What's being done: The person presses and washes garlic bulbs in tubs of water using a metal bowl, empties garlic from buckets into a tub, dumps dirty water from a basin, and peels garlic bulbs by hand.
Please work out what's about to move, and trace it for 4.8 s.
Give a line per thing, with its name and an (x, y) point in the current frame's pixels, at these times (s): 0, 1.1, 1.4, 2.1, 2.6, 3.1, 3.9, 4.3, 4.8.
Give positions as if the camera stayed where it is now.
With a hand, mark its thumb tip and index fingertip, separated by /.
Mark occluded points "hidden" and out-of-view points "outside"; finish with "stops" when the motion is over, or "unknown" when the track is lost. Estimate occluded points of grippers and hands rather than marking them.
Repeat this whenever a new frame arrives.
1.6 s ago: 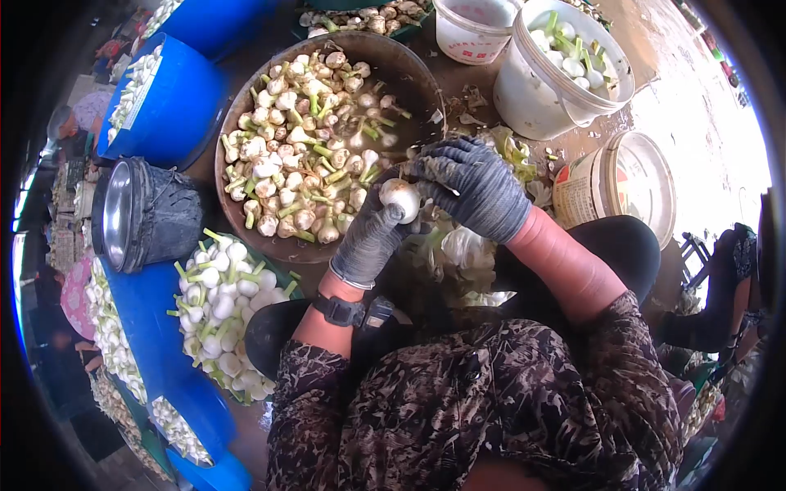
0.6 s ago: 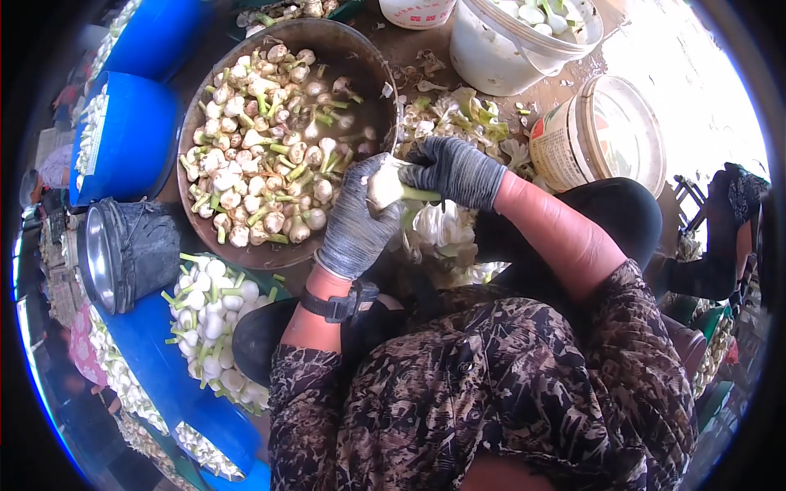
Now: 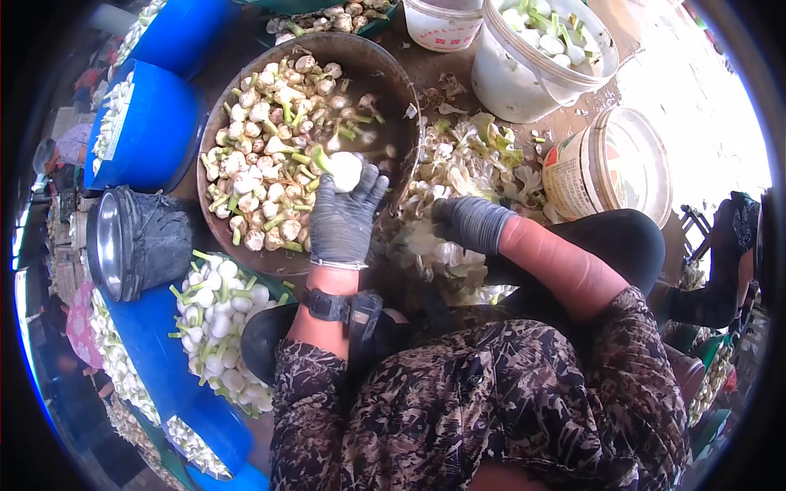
white garlic bulb with green stalk: (343, 169) (398, 191) (406, 193) (447, 112) hidden hidden hidden hidden hidden
left hand: (331, 172)/(350, 156) (408, 210)/(395, 165) (400, 193)/(390, 161) (362, 186)/(365, 180) (388, 213)/(389, 198) (329, 173)/(308, 161) (390, 188)/(378, 168) (381, 187)/(372, 162) (381, 184)/(381, 165)
right hand: (440, 230)/(441, 215) (438, 179)/(435, 175) (430, 200)/(432, 206) (479, 132)/(474, 132) (360, 123)/(362, 123) (329, 130)/(339, 144) (407, 173)/(415, 168) (437, 139)/(446, 139) (436, 97)/(433, 110)

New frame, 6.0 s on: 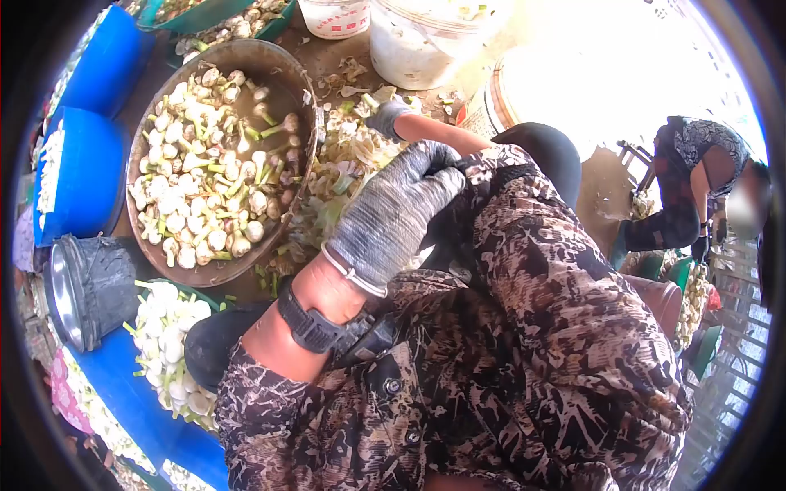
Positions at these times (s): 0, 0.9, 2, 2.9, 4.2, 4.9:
unpeeled garlic bulb with short stalk: hidden (416, 105) hidden hidden (393, 103) (394, 108)
left hand: (459, 189)/(471, 173) (429, 153)/(430, 145) (436, 192)/(425, 178) (429, 200)/(424, 192) (422, 221)/(426, 195) (426, 185)/(442, 183)
right hand: (362, 120)/(380, 121) (411, 82)/(414, 90) (384, 127)/(396, 130) (387, 168)/(390, 159) (398, 116)/(388, 111) (402, 117)/(398, 108)

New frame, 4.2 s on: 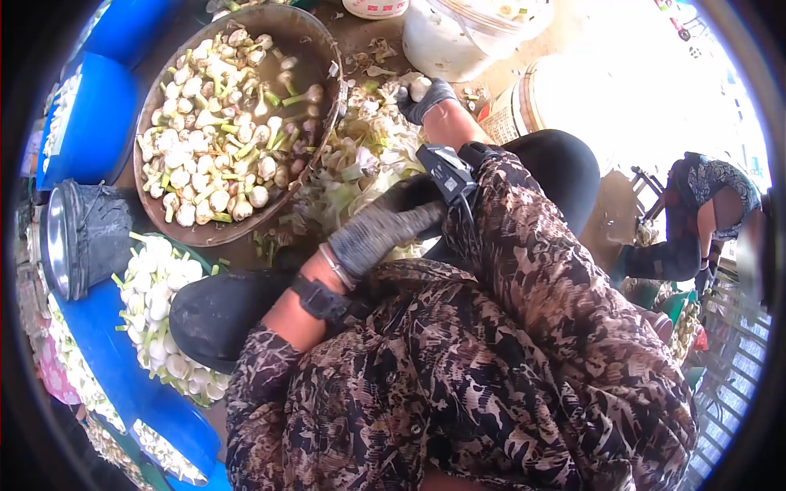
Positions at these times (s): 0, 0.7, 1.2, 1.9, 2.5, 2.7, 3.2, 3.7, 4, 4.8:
unpeeled garlic bulb with short stalk: (420, 88) (420, 94) (420, 77) (380, 106) (350, 130) (336, 106) hidden hidden hidden hidden
left hand: (440, 204)/(446, 180) (450, 169)/(464, 171) (475, 164)/(493, 164) (384, 137)/(399, 143) (365, 147)/(392, 154) (371, 134)/(403, 140) (562, 135)/(564, 124) (524, 181)/(525, 163) (523, 274)/(538, 262) (515, 207)/(509, 185)
right hand: (423, 102)/(414, 96) (426, 104)/(424, 94) (418, 56)/(420, 62) (394, 145)/(399, 142) (342, 129)/(345, 123) (325, 93)/(321, 96) outside outside outside outside

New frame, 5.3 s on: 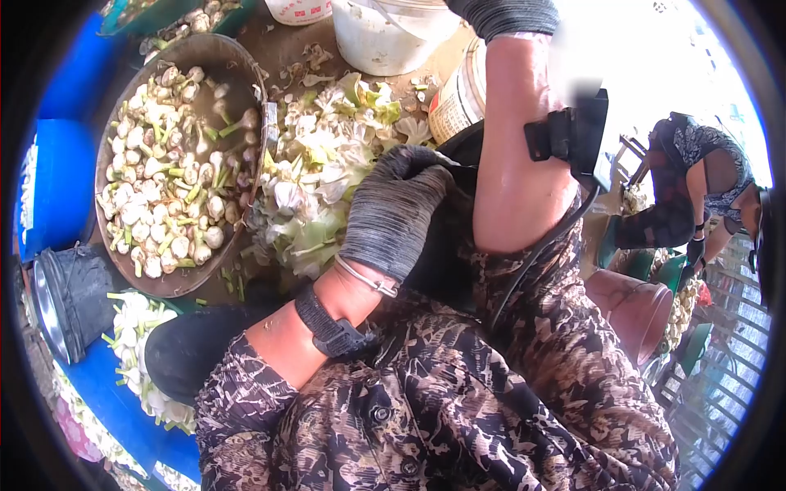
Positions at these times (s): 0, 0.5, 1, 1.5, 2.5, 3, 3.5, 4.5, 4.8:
unpeeled garlic bulb with short stalk: hidden hidden outside (726, 138) (664, 204) (657, 216) (680, 233) (671, 221) (659, 190)
left hand: (446, 173)/(450, 170) (397, 135)/(402, 138) (505, 208)/(520, 176) (633, 254)/(637, 246) (646, 258)/(643, 255) (638, 253)/(635, 252) (636, 271)/(639, 263) (633, 264)/(640, 261) (631, 240)/(630, 237)
right hand: outside outside outside (737, 136)/(738, 124) (678, 211)/(678, 196) (666, 220)/(667, 204) (687, 235)/(690, 222) (680, 224)/(682, 209) (672, 195)/(666, 183)

